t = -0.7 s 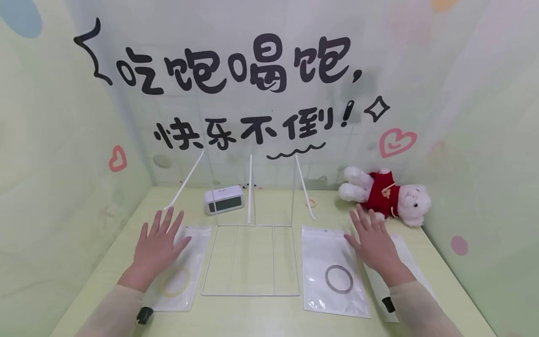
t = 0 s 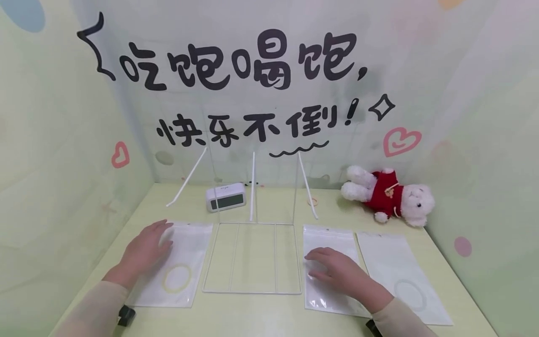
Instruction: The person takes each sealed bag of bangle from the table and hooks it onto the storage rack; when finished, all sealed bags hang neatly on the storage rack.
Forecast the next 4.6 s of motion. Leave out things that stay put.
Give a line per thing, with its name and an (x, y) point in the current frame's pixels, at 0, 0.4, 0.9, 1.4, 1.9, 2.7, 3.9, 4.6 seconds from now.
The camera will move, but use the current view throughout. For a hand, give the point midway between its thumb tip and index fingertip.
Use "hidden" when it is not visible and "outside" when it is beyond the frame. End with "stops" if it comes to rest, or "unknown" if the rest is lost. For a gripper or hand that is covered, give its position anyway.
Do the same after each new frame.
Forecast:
left hand: (171, 235) (164, 230) (161, 225) (164, 222) (166, 223) (159, 220) (147, 213) (140, 210)
right hand: (310, 268) (301, 276) (298, 281) (301, 283) stops

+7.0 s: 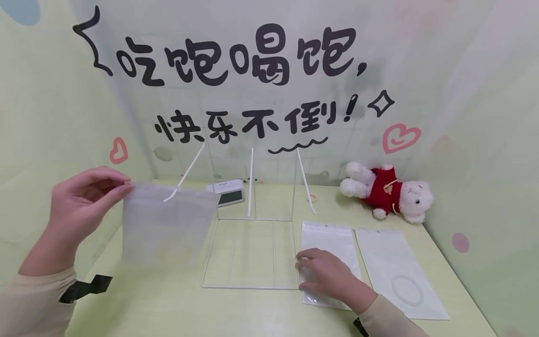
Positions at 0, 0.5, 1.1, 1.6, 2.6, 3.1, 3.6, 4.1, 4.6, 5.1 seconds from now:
sealed bag with yellow bangle: (166, 227) (179, 213) (192, 197) (195, 189) (199, 186) stops
left hand: (124, 187) (139, 175) (155, 164) (159, 162) (173, 216) (199, 250) (206, 275) stops

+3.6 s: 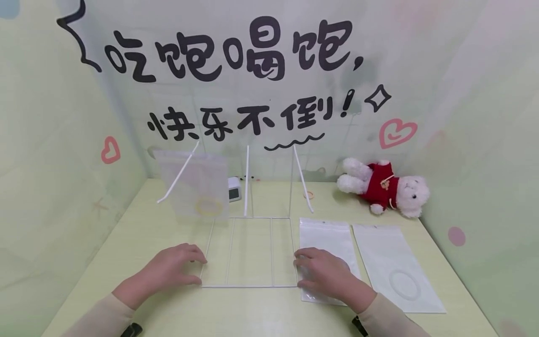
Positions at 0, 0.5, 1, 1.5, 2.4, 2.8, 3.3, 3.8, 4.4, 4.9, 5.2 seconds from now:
sealed bag with brown bangle: (329, 258) (329, 258) (329, 258) (329, 258) (329, 258) (329, 258) (331, 258) (329, 260) (327, 265) (322, 268) (318, 270)
right hand: (298, 278) (299, 277) (303, 266) (323, 242) (343, 226) (344, 226) (347, 223) (344, 223) (341, 228) (338, 228) (335, 228)

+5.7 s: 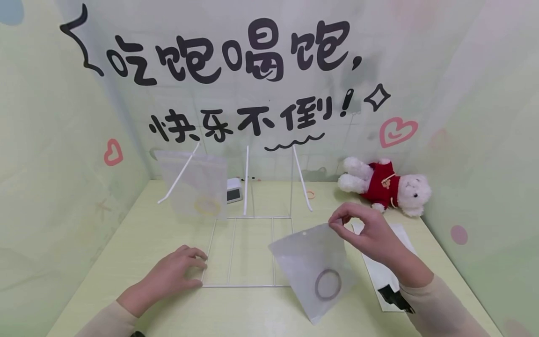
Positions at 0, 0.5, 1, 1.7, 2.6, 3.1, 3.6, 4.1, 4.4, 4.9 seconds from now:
sealed bag with brown bangle: (314, 270) (314, 270) (299, 253) (288, 250) (265, 235) (269, 230) (262, 208) (259, 193) (252, 192) (250, 193)
right hand: (334, 227) (334, 232) (328, 234) (310, 222) (279, 205) (275, 194) (275, 175) (274, 161) (280, 155) (319, 177)

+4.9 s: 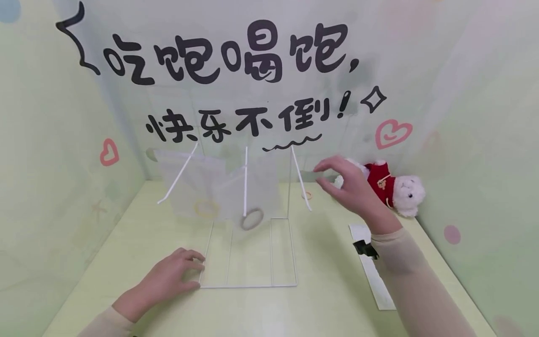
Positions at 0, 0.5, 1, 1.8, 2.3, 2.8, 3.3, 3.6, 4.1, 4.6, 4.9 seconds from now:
sealed bag with pale green bangle: (389, 264) (389, 264) (389, 264) (389, 264) (393, 264) (395, 267) (394, 267) (389, 267) (386, 266) (381, 263) (378, 260)
right hand: (318, 177) (352, 207) (379, 224) (393, 229) (393, 229) (397, 231) (399, 231) (397, 230) (398, 226) (392, 225) (391, 224)

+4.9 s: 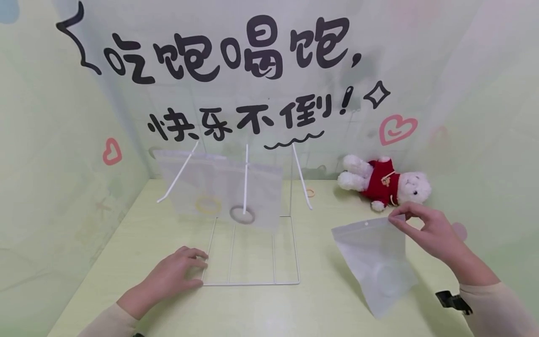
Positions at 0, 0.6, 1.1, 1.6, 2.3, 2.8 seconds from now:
sealed bag with pale green bangle: (375, 264) (371, 259) (359, 251) (337, 232) (322, 232) (322, 227)
right hand: (395, 222) (394, 221) (386, 221) (365, 212) (345, 203) (338, 193)

